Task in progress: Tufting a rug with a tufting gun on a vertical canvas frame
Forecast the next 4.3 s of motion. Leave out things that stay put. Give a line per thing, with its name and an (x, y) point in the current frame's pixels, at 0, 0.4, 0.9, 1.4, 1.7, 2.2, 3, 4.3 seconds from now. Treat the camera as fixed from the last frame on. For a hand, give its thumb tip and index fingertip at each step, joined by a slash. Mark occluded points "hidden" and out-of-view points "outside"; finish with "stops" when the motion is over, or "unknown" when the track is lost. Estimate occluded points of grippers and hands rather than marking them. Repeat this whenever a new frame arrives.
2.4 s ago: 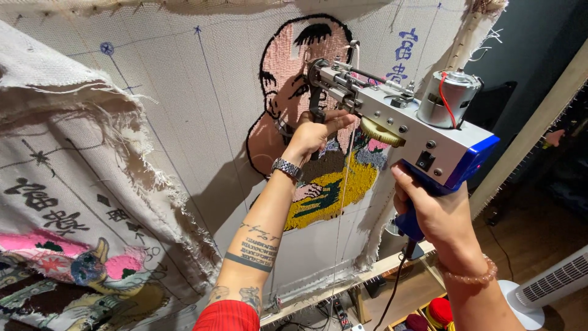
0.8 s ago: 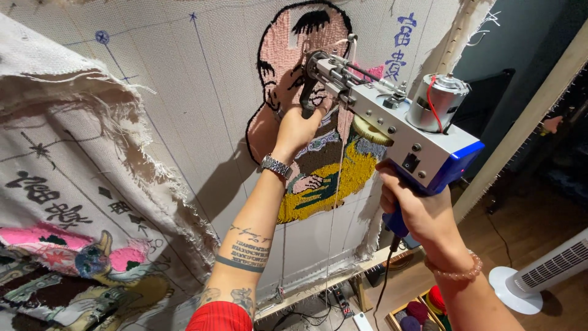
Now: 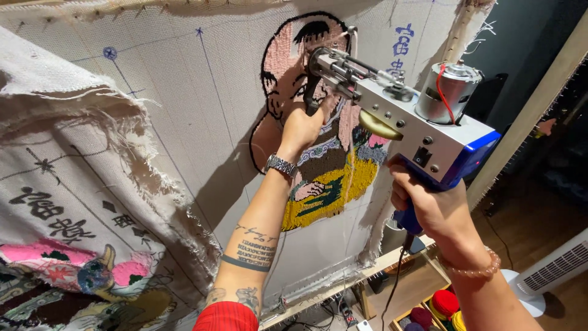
silver and blue tufting gun: (410, 123) (414, 117) (447, 133) (478, 166) (443, 182) (310, 214) (312, 241) (339, 267)
left hand: (331, 110)/(322, 131) (328, 108)/(323, 126) (357, 132)/(373, 118) (388, 164)/(395, 160) (356, 181)/(363, 187) (251, 244)/(266, 255) (260, 272)/(265, 299) (294, 320)/(308, 326)
right hand: (390, 167)/(393, 186) (392, 163)/(389, 172) (434, 187)/(445, 188) (474, 220)/(452, 208) (460, 228)/(454, 217) (350, 117)/(348, 100) (332, 157)/(327, 131) (449, 239)/(400, 255)

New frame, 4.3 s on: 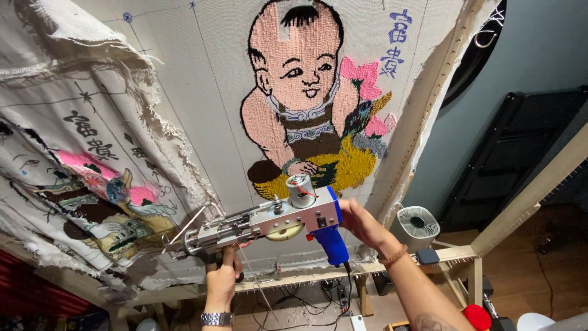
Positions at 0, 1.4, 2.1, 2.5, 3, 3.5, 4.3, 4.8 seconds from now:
silver and blue tufting gun: (283, 219) (375, 212) (379, 209) (379, 209) (382, 161) (358, 82) (341, 74) (327, 71)
left hand: (230, 245)/(241, 255) (309, 213)/(316, 208) (313, 214)/(312, 220) (311, 218)/(309, 224) (304, 177)/(316, 164) (299, 105)/(308, 102) (288, 98)/(297, 96) (284, 91)/(294, 92)
right hand: (351, 201)/(317, 211) (385, 247)/(392, 248) (384, 243)/(393, 233) (383, 245)/(390, 242) (379, 214)/(387, 205) (339, 141)/(345, 137) (323, 129)/(327, 128) (299, 125)/(308, 123)

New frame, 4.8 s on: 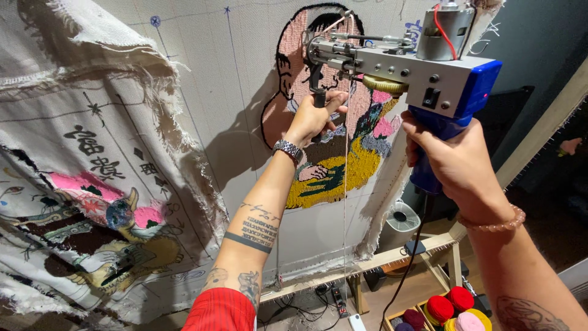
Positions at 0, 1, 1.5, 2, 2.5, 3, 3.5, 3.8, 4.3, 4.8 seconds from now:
silver and blue tufting gun: (409, 74) (385, 85) (385, 89) (385, 85) (393, 72) (394, 73) (399, 67) (400, 64) (404, 63) (406, 64)
left hand: (345, 95)/(347, 96) (329, 90)/(330, 87) (324, 94)/(327, 89) (324, 86)/(323, 84) (327, 77)/(326, 75) (327, 78)/(325, 74) (330, 67)/(331, 66) (328, 66)/(330, 66) (331, 63)/(333, 62) (333, 58)/(333, 67)
right hand: (404, 124)/(408, 122) (367, 122)/(375, 138) (366, 128)/(370, 138) (365, 125)/(370, 136) (373, 112)/(376, 122) (374, 111)/(378, 125) (378, 107)/(379, 111) (379, 107)/(396, 114) (384, 104)/(395, 114) (387, 104)/(387, 109)

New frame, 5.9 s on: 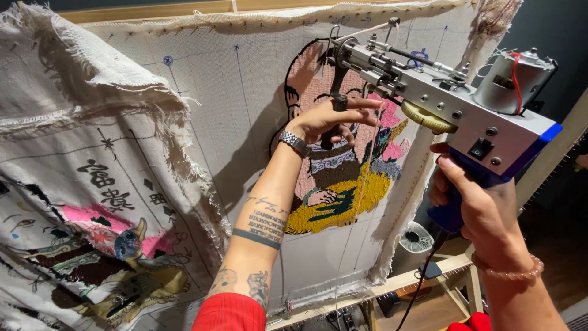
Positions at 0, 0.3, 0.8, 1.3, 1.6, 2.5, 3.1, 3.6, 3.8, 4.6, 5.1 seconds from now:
silver and blue tufting gun: (450, 109) (472, 113) (496, 127) (529, 142) (524, 141) (450, 131) (436, 124) (413, 121) (387, 136) (400, 125) (404, 118)
left hand: (362, 116)/(377, 105) (386, 127)/(395, 120) (398, 130)/(414, 113) (424, 143)/(424, 141) (413, 146)/(424, 141) (372, 144)/(378, 143) (364, 155)/(361, 157) (360, 136)/(363, 132) (350, 128)/(351, 124) (353, 121)/(348, 114) (352, 116)/(354, 108)
right hand: (443, 158)/(434, 152) (468, 167)/(460, 158) (495, 182)/(483, 170) (521, 200)/(504, 180) (517, 196)/(497, 183) (450, 180)/(453, 174) (438, 171)/(429, 163) (412, 169)/(409, 161) (389, 172)/(400, 139) (388, 165)/(390, 178) (393, 157)/(391, 153)

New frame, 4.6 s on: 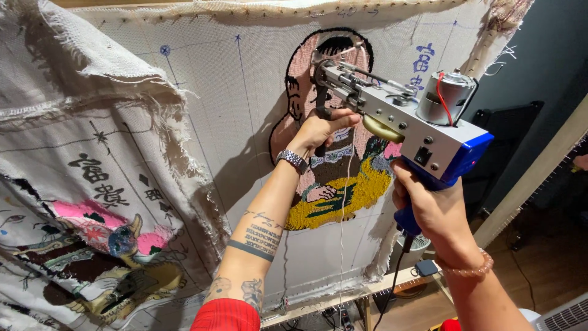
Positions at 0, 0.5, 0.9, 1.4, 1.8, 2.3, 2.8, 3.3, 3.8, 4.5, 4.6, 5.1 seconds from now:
silver and blue tufting gun: (408, 124) (412, 116) (415, 113) (420, 107) (420, 105) (427, 99) (428, 100) (431, 101) (456, 116) (488, 121) (486, 123) (451, 129)
left hand: (358, 118)/(352, 111) (357, 113)/(359, 104) (356, 109)/(359, 102) (357, 104)/(361, 97) (357, 103)/(360, 97) (360, 96)/(363, 89) (360, 95)/(361, 90) (362, 93)/(363, 87) (370, 119)/(376, 117) (393, 126)/(394, 123) (391, 134)/(392, 130) (372, 153)/(371, 152)
right hand: (396, 166)/(397, 180) (402, 158)/(398, 154) (401, 155)/(405, 161) (407, 149)/(403, 149) (406, 148)/(411, 152) (410, 145)/(416, 151) (411, 145)/(414, 152) (415, 146)/(409, 141) (450, 166)/(437, 150) (484, 176)/(473, 160) (484, 179)/(469, 164) (449, 178)/(439, 167)

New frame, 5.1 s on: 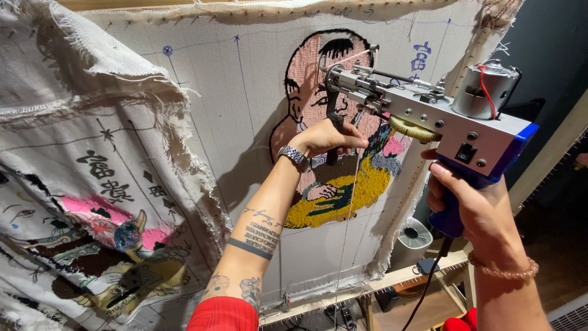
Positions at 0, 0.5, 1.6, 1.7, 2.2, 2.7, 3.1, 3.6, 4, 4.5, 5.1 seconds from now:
silver and blue tufting gun: (439, 121) (423, 116) (407, 108) (408, 107) (408, 108) (411, 101) (415, 97) (418, 97) (421, 97) (438, 100) (461, 127)
left hand: (366, 147)/(365, 146) (361, 143)/(360, 143) (352, 112)/(359, 108) (353, 111)/(360, 106) (351, 106)/(357, 104) (353, 100)/(359, 97) (355, 98)/(359, 94) (357, 94)/(362, 91) (358, 96)/(365, 88) (369, 106)/(381, 97) (384, 129)/(392, 122)
right hand: (435, 166)/(426, 156) (420, 162)/(415, 156) (395, 146)/(399, 148) (395, 145)/(399, 149) (394, 145)/(403, 152) (396, 138)/(391, 136) (399, 137)/(405, 143) (402, 137)/(406, 142) (406, 138)/(406, 139) (428, 143)/(415, 133) (457, 172)/(450, 161)

